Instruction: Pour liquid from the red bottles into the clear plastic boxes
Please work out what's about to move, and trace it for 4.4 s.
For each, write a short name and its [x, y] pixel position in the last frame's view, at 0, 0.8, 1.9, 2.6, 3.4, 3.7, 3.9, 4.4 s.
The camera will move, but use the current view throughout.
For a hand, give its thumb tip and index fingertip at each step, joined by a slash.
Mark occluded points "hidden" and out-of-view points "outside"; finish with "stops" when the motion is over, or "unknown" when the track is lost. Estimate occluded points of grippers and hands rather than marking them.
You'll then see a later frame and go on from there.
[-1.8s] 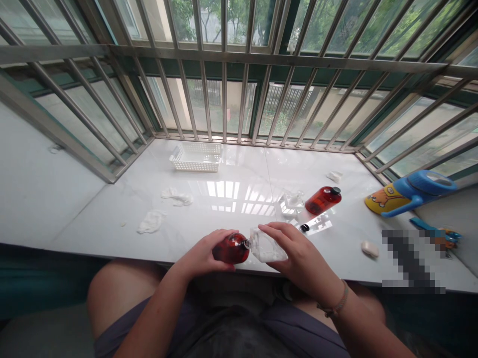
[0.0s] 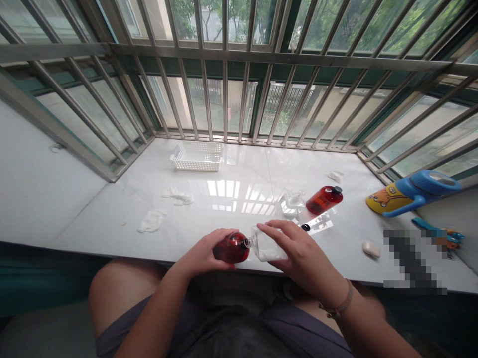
right hand: [276, 253]/[258, 227] [275, 252]/[257, 227] [278, 248]/[258, 227] [283, 247]/[257, 227] [282, 245]/[256, 228] [282, 244]/[256, 228] [282, 243]/[256, 228] [279, 240]/[255, 228]

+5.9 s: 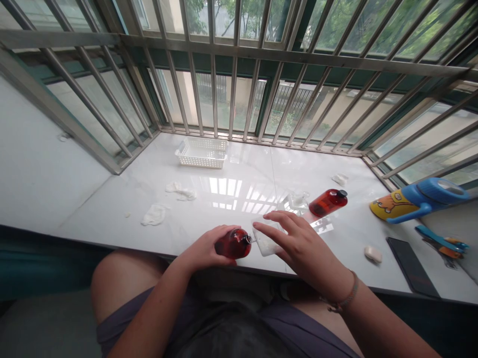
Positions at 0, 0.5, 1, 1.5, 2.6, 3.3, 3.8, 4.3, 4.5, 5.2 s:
clear square container: [268, 238] [267, 238] [267, 235] [267, 233] [266, 230] [265, 230] stops
right hand: [278, 239]/[255, 226] [277, 238]/[254, 226] [277, 236]/[253, 225] [277, 235]/[252, 225] [279, 231]/[252, 225] [278, 230]/[249, 226] [274, 230]/[245, 227] stops

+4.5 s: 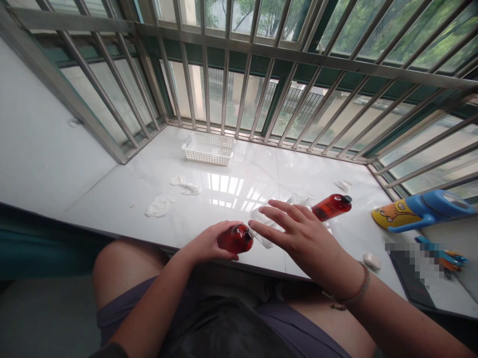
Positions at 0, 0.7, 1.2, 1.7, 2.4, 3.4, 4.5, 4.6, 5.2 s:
red bottle with white label: [235, 239] [236, 239] [233, 236] [205, 209] [232, 216] [245, 217] [247, 216] stops
clear square container: [267, 228] [267, 227] [278, 230] [308, 239] [306, 242] [300, 235] stops
small black bottle cap: hidden hidden [312, 231] [312, 231] [312, 231] [314, 233] [257, 209] [254, 209] [250, 210]
left hand: [237, 261]/[244, 226] [238, 261]/[244, 225] [237, 257]/[240, 223] [208, 221]/[207, 192] [242, 233]/[234, 203] [255, 232]/[245, 199] [257, 224]/[258, 207] [257, 224]/[258, 209] [259, 225]/[257, 205]
right hand: [279, 229]/[251, 224] [279, 228]/[250, 224] [276, 238]/[277, 216] [292, 245]/[308, 232] [286, 247]/[300, 231] [308, 230]/[310, 227] [258, 214]/[253, 202] [255, 215]/[251, 209] [252, 221]/[265, 199]

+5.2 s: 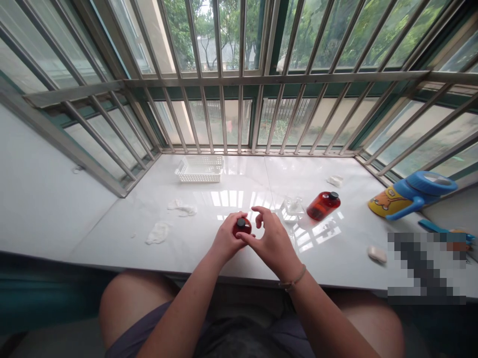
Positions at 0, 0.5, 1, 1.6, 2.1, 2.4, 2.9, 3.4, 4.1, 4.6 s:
clear square container: [285, 240] [285, 240] [285, 240] [285, 240] [287, 243] [297, 248] [287, 254] [266, 269] [261, 273] [259, 273]
small translucent funnel: [190, 210] [190, 210] [190, 210] [190, 210] [190, 210] [194, 213] [203, 221] [220, 236] [260, 268] [259, 266]
left hand: [252, 236]/[247, 216] [252, 236]/[247, 216] [253, 236]/[247, 217] [252, 235]/[246, 216] [238, 233]/[231, 212] [190, 217]/[195, 210] [191, 211]/[197, 207] [218, 239]/[206, 222] [261, 287]/[252, 242] [260, 298]/[255, 249]
right hand: [242, 234]/[250, 210] [242, 239]/[253, 215] [242, 240]/[256, 221] [299, 244]/[303, 237] [279, 249]/[289, 231] [291, 256]/[301, 236] [281, 263]/[290, 241] [260, 283]/[268, 253] [257, 287]/[264, 256] [261, 296]/[267, 252]

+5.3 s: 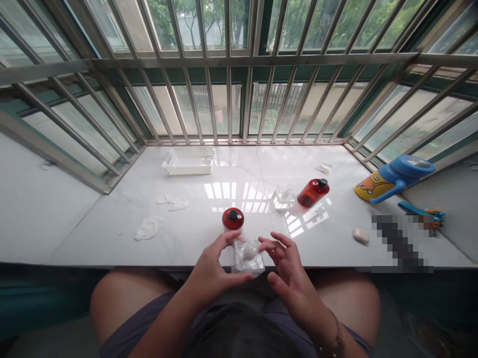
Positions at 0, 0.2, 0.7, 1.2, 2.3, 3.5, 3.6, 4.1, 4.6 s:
red bottle with white label: [233, 221] [233, 221] [233, 221] [233, 221] [234, 228] [233, 229] [233, 228] [242, 222] [284, 190]
clear square container: [247, 259] [248, 259] [250, 264] [274, 243] [297, 199] [332, 207] [325, 204] [273, 194] [312, 194]
small black bottle cap: [233, 215] [233, 215] [233, 215] [233, 215] [235, 221] [233, 223] [234, 224] [243, 216] [288, 182]
small translucent funnel: [249, 251] [250, 251] [256, 258] [278, 241] [294, 193] [335, 200] [329, 195] [274, 185] [317, 187]
left hand: [252, 277]/[240, 234] [252, 277]/[239, 234] [255, 282]/[245, 238] [271, 279]/[253, 232] [240, 237]/[231, 216] [239, 237]/[229, 218] [239, 238]/[229, 218] [247, 232]/[238, 211] [293, 200]/[278, 181]
right hand: [271, 272]/[272, 238] [269, 271]/[272, 239] [260, 264]/[270, 242] [280, 246]/[292, 243] [292, 192]/[297, 187] [336, 199]/[348, 193] [330, 193]/[339, 187] [274, 186]/[278, 179] [316, 190]/[322, 182]

